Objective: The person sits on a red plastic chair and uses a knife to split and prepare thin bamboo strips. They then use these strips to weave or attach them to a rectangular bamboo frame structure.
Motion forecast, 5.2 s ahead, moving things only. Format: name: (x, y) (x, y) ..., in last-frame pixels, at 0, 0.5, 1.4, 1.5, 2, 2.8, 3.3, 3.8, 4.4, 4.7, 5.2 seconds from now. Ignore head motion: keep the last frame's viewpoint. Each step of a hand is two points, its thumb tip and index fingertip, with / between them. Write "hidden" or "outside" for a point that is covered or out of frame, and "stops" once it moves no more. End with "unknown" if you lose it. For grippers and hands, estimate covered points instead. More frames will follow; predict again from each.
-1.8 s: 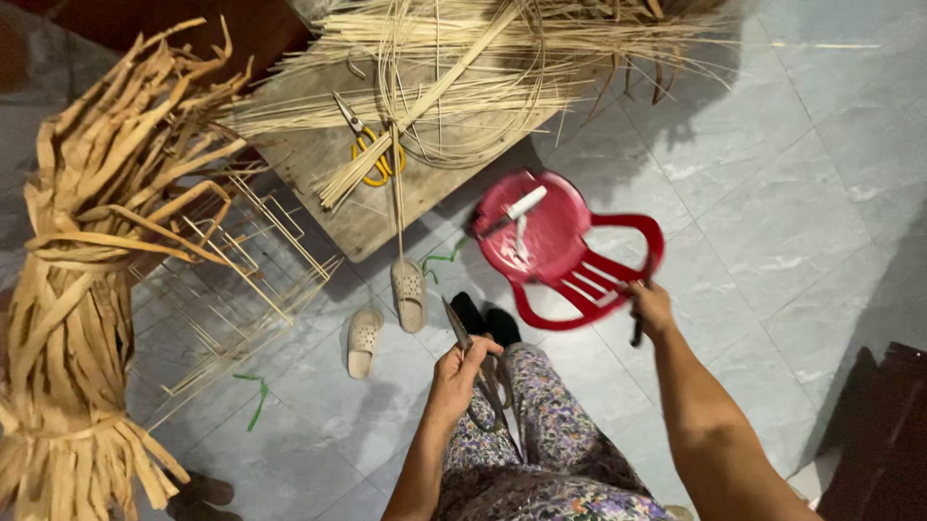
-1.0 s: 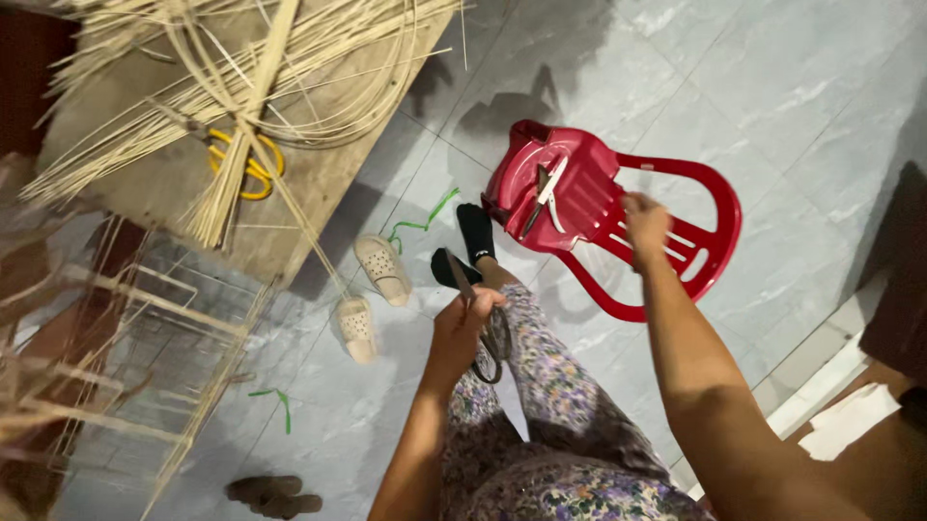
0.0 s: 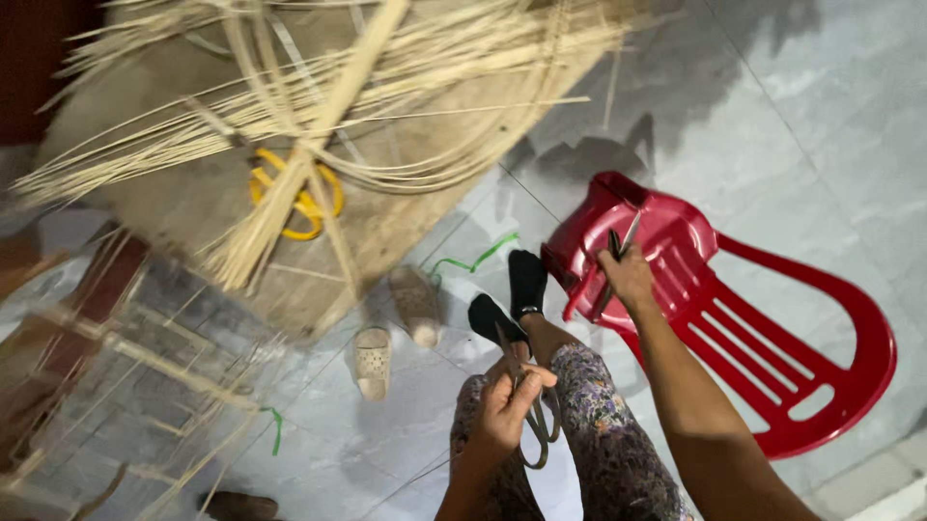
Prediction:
large black scissors: (527, 398) (493, 423) (476, 391) (483, 392) (461, 264) (407, 168) (432, 95) stops
black-handled knife: (617, 265) (274, 206) (338, 189) stops
red-handled pruners: (582, 285) (286, 258) (333, 211) stops
white-handled shears: (616, 253) (188, 232) (275, 183) (265, 189) (420, 283) stops
thin bamboo strip: hidden hidden hidden hidden (362, 453) outside outside outside outside outside outside
left hand: (536, 379)/(548, 384) (459, 428)/(482, 428) (389, 420)/(425, 413) (382, 426)/(420, 418) (337, 413)/(365, 378) outside outside outside outside outside outside
right hand: (600, 251)/(617, 254) (217, 241)/(265, 193) (312, 183)/(305, 151) (303, 186)/(277, 145) (366, 487)/(319, 419) (370, 408)/(340, 383) outside outside outside outside outside

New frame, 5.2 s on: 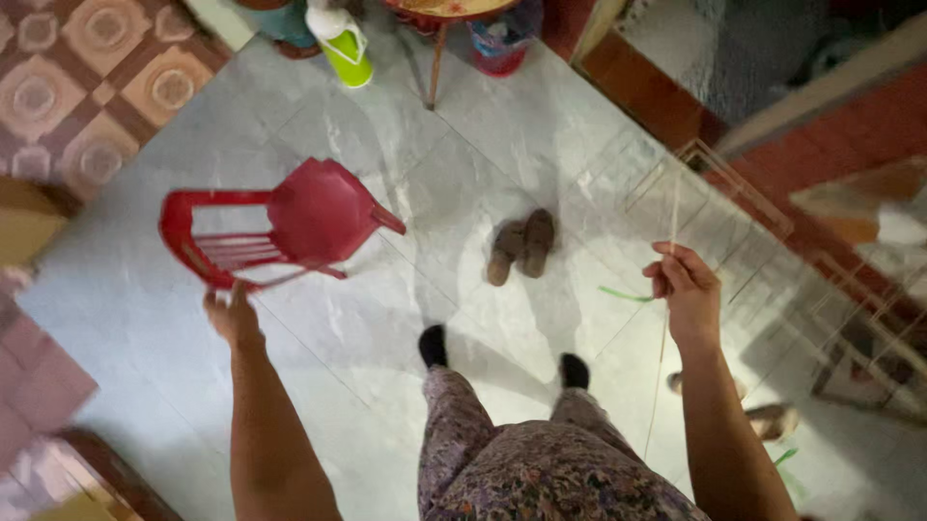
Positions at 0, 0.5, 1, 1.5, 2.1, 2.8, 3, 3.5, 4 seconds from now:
darker red plastic chair: (287, 229) (332, 171) (431, 213) (608, 375) outside outside outside outside outside
thin bamboo strip: (669, 297) (682, 444) outside outside outside outside outside outside outside
left hand: (240, 274)/(208, 280) (295, 188)/(250, 141) (443, 240)/(447, 246) (614, 422)/(613, 422) outside outside outside outside outside
right hand: (668, 262)/(659, 252) (708, 405)/(702, 390) outside outside outside outside outside outside outside

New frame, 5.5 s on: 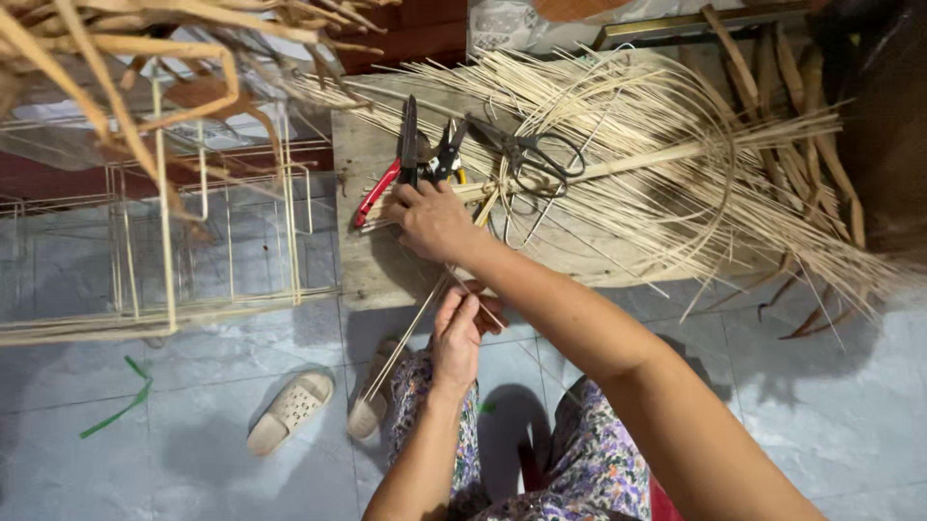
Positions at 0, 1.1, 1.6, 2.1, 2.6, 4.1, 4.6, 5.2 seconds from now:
black-handled knife: (408, 148) outside outside outside outside outside outside outside
thin bamboo strip: (471, 294) (354, 457) outside outside outside outside outside (620, 482)
left hand: (470, 295)/(482, 285) (291, 453)/(266, 418) outside/(447, 497) outside outside outside outside outside/(581, 502)
right hand: (405, 242)/(390, 212) outside/(588, 483) outside/(562, 453) outside outside outside outside outside/(628, 497)

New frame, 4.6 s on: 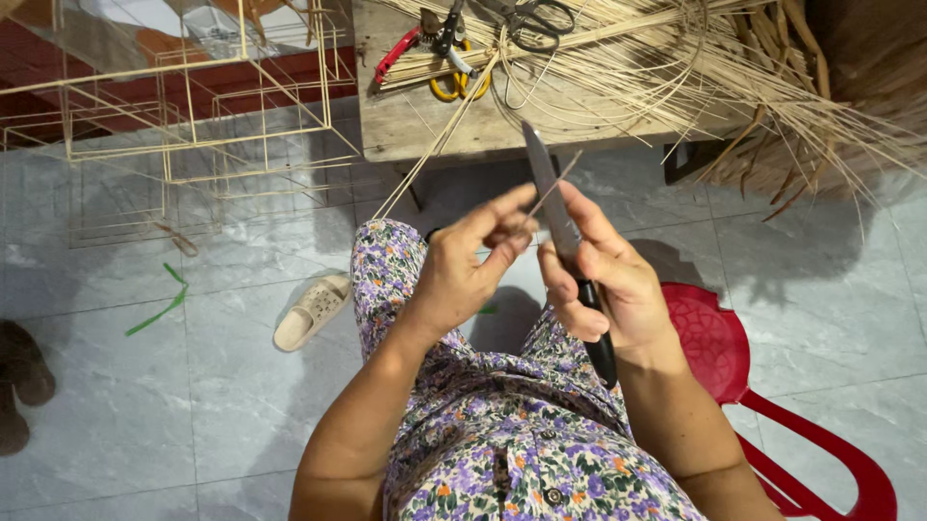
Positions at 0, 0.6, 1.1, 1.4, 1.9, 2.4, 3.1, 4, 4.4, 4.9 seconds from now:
black-handled knife: (569, 253) (605, 247) (644, 268) (663, 292) (674, 274) (669, 280) (647, 288) (612, 338) (658, 238) (688, 239)
thin bamboo strip: (539, 203) (584, 185) (646, 184) (699, 168) (692, 181) (709, 158) (653, 181) (612, 139) (669, 196) (676, 211)
left hand: (521, 238)/(531, 199) (543, 243)/(556, 215) (623, 189)/(622, 134) (722, 165)/(712, 170) (786, 94)/(775, 62) (718, 156)/(720, 156) (650, 193)/(647, 194) (656, 66)/(666, 78) (607, 239)/(612, 252) (498, 275)/(500, 289)
right hand: (592, 249)/(551, 189) (628, 233)/(588, 181) (665, 247)/(633, 198) (677, 251)/(655, 207) (692, 246)/(663, 208) (672, 241)/(648, 205) (646, 244)/(629, 214) (600, 274)/(578, 268) (650, 222)/(631, 215) (714, 194)/(698, 197)

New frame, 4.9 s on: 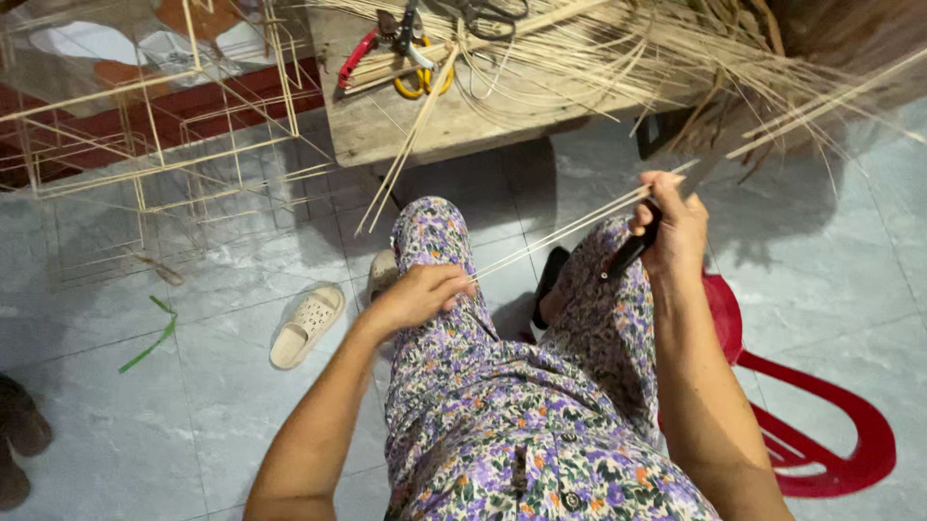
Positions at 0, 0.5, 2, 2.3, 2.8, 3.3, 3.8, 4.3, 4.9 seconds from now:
black-handled knife: (646, 224) (628, 189) (607, 182) (609, 179) (605, 178) (588, 162) (627, 172) (681, 175) (607, 131)
red-handled pruners: (361, 54) (361, 54) (361, 54) (361, 54) (361, 54) (377, 114) (397, 189) hidden hidden
white-handled shears: (408, 41) (408, 41) (393, 45) (408, 49) (400, 62) (366, 70) (352, 201) (455, 223) hidden
yellow-handled scissors: (422, 74) (422, 74) (422, 74) (422, 74) (406, 91) (363, 101) (420, 187) (477, 220) hidden
thin bamboo strip: (630, 198) (607, 185) (600, 172) (605, 162) (600, 162) (578, 147) (617, 159) (664, 173) (593, 117)
left hand: (464, 281)/(469, 295) (368, 93)/(371, 94) (399, 85)/(375, 69) (416, 91)/(384, 77) (397, 114)/(375, 104) (346, 114)/(325, 93) (386, 238)/(390, 230) (469, 241)/(473, 244) (453, 171)/(448, 170)
right hand: (665, 177)/(651, 181) (617, 174)/(605, 177) (596, 171)/(585, 173) (597, 164)/(586, 168) (596, 160)/(585, 164) (585, 138)/(575, 137) (632, 132)/(619, 133) (678, 153)/(666, 154) (591, 120)/(578, 127)

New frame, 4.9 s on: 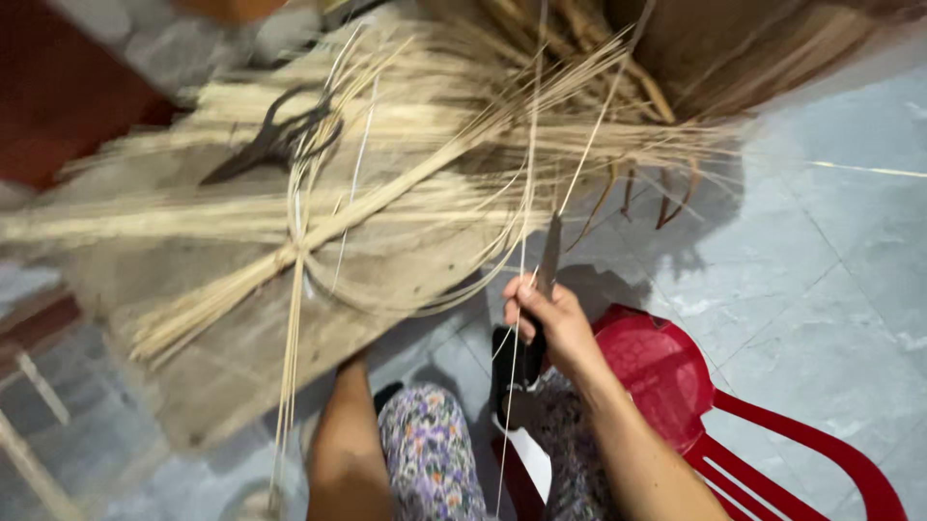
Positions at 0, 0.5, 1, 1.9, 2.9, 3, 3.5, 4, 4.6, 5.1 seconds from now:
black-handled knife: (543, 297) (549, 291) (573, 339) (565, 354) (566, 381) (565, 360) (575, 364) (562, 368) stops
thin bamboo strip: (521, 282) (533, 275) (547, 322) (548, 333) (556, 347) (554, 345) (563, 352) (551, 354) stops
looped bundle of bamboo strips: (413, 195) (413, 195) (413, 195) (413, 195) (439, 173) (447, 143) (492, 131) outside outside outside
left hand: (371, 295)/(365, 293) (397, 304)/(390, 297) (533, 398)/(522, 366) outside (383, 255)/(346, 254) (388, 249)/(391, 250) (366, 284)/(343, 236) outside outside outside
right hand: (521, 287)/(507, 295) (530, 283)/(515, 287) (552, 320)/(539, 312) (551, 333)/(537, 324) (556, 350)/(542, 344) (555, 352)/(542, 344) (566, 349)/(554, 337) (557, 347)/(545, 334) (554, 356)/(544, 346) (549, 361)/(537, 352)

